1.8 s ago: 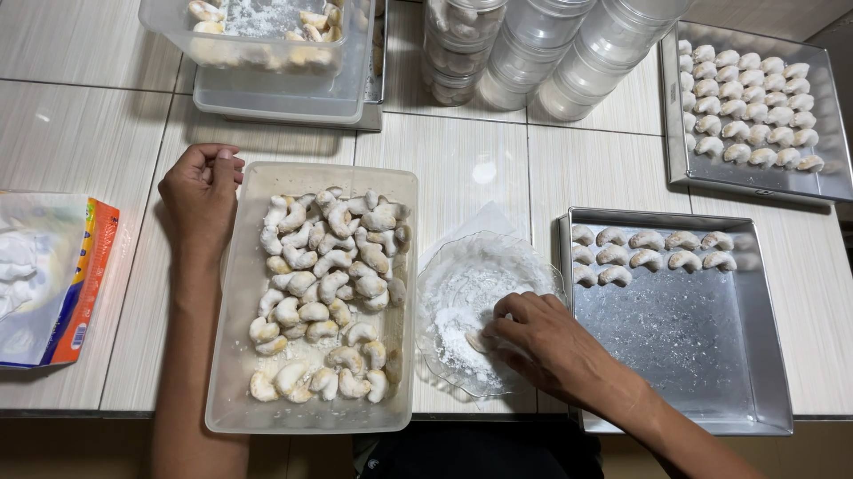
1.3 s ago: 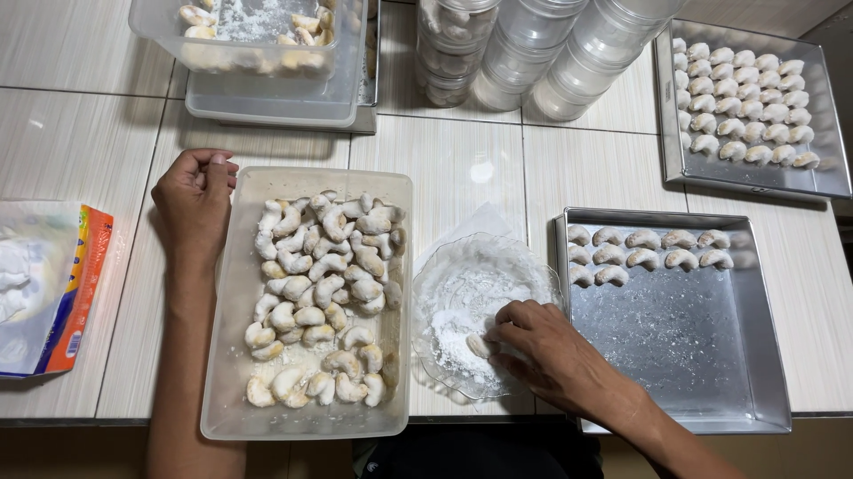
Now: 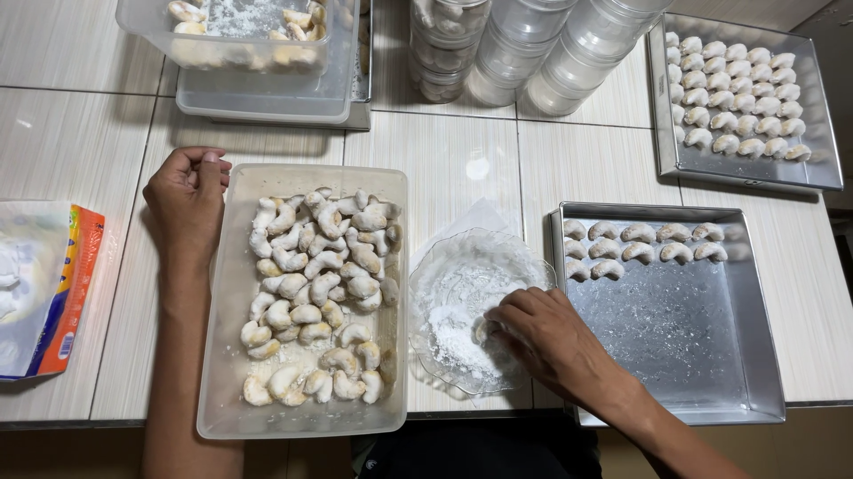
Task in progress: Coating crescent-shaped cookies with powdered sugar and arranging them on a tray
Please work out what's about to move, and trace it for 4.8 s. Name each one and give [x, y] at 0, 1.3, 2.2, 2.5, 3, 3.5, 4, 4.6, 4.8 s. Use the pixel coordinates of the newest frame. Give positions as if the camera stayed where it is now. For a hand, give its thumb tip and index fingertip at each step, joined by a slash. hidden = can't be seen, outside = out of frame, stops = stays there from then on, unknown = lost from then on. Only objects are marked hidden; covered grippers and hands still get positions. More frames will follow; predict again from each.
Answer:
right hand: [501, 337]/[489, 324] [479, 346]/[474, 337] [495, 346]/[499, 343] [505, 337]/[492, 315] [489, 359]/[484, 354] [496, 343]/[494, 330] [495, 343]/[486, 333] [508, 330]/[498, 324] [523, 324]/[500, 317]

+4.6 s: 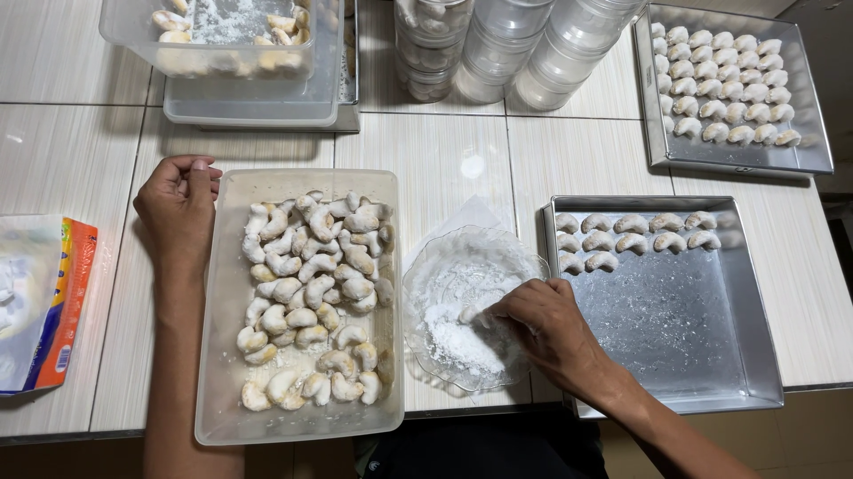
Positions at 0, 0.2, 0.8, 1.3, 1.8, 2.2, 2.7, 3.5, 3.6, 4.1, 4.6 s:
crescent-shaped cookie: [472, 313] [470, 316] [481, 317] [490, 315] [507, 312] [630, 264] [645, 258] [641, 257] [641, 256] [641, 257] [635, 261]
left hand: [199, 164]/[211, 164] [198, 165]/[211, 165] [199, 162]/[211, 160] [195, 161]/[203, 161] [176, 162]/[201, 163] [186, 164]/[207, 176] [184, 168]/[202, 187] [181, 168]/[205, 191] [181, 167]/[203, 190] [182, 165]/[207, 186] [179, 160]/[206, 169]
right hand: [504, 325]/[493, 319] [517, 318]/[495, 312] [495, 320]/[484, 295] [509, 315]/[494, 298] [515, 315]/[508, 297] [637, 278]/[638, 258] [647, 268]/[654, 251] [644, 266]/[651, 253] [644, 265]/[650, 251] [644, 265]/[652, 250] [650, 280]/[651, 257]

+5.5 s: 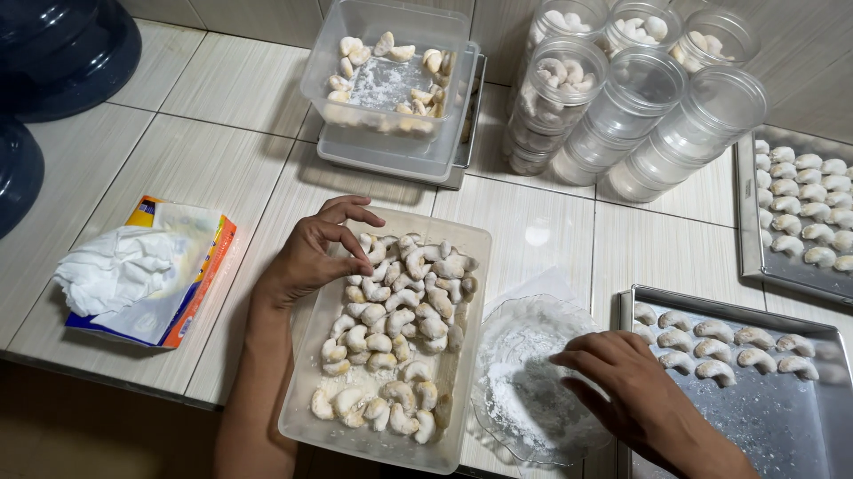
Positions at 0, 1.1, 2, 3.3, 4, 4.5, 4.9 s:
crescent-shaped cookie: hidden hidden [414, 259] [431, 295] [488, 346] [523, 378] [535, 394]
left hand: [376, 272]/[365, 265] [372, 264]/[356, 270] [345, 235]/[369, 251] [369, 243]/[359, 259] [308, 205]/[327, 200] [330, 200]/[308, 232] [335, 201]/[311, 232]
right hand: [564, 383]/[549, 362] [455, 280]/[459, 272] [427, 279]/[429, 271] [437, 308]/[436, 297] [544, 389]/[538, 387] [529, 387]/[525, 376] [548, 403]/[541, 391]

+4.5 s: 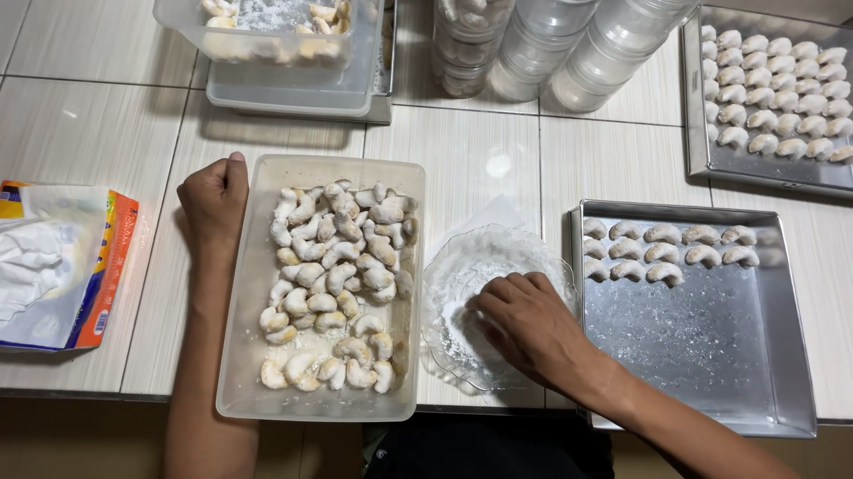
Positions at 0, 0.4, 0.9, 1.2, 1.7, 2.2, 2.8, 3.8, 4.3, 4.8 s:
crescent-shaped cookie: [473, 314] [486, 329] [490, 339] [493, 339] [491, 333] [495, 331] [493, 341] [495, 339] [506, 329] [497, 318]
right hand: [479, 322]/[474, 312] [499, 335]/[491, 324] [492, 342]/[497, 340] [496, 343]/[499, 342] [498, 346]/[494, 341] [505, 345]/[501, 337] [501, 357]/[497, 341] [513, 355]/[505, 344] [509, 349]/[516, 342] [511, 336]/[511, 338]

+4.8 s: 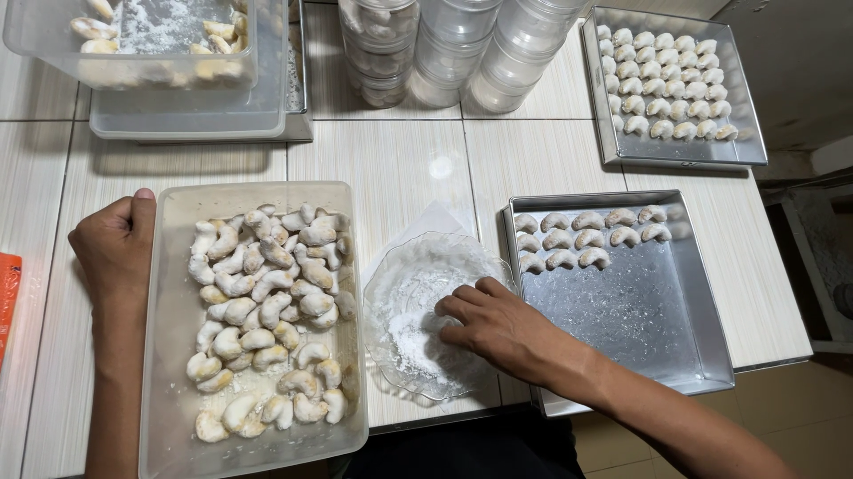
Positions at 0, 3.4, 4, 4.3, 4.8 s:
crescent-shaped cookie: [439, 323] [622, 253] stops
left hand: [142, 192]/[116, 241] [129, 198]/[131, 235] [137, 193]/[130, 238] [131, 191]/[138, 237] [139, 188]/[152, 230]
right hand: [454, 339]/[455, 341] [632, 255]/[636, 239] [443, 325]/[442, 332] [434, 318]/[408, 323] [258, 274]/[253, 274]

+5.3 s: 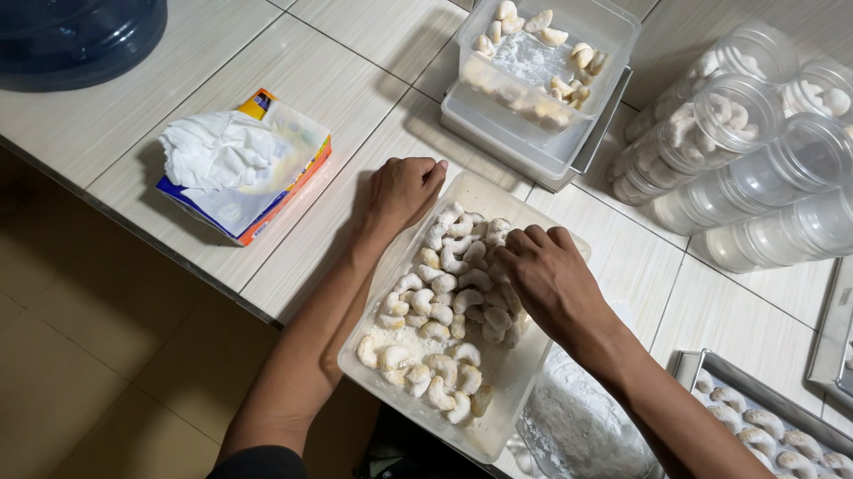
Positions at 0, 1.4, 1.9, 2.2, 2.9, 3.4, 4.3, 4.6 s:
crescent-shaped cookie: [497, 249] [581, 404] [574, 418] [578, 428] [583, 423] [579, 423] [597, 432] [595, 436]
right hand: [517, 270]/[515, 274] [590, 419]/[590, 412] [587, 437]/[581, 421] [588, 445]/[583, 437] [590, 434]/[595, 436] [589, 432]/[584, 430] [605, 458]/[608, 453] [601, 449]/[600, 447]

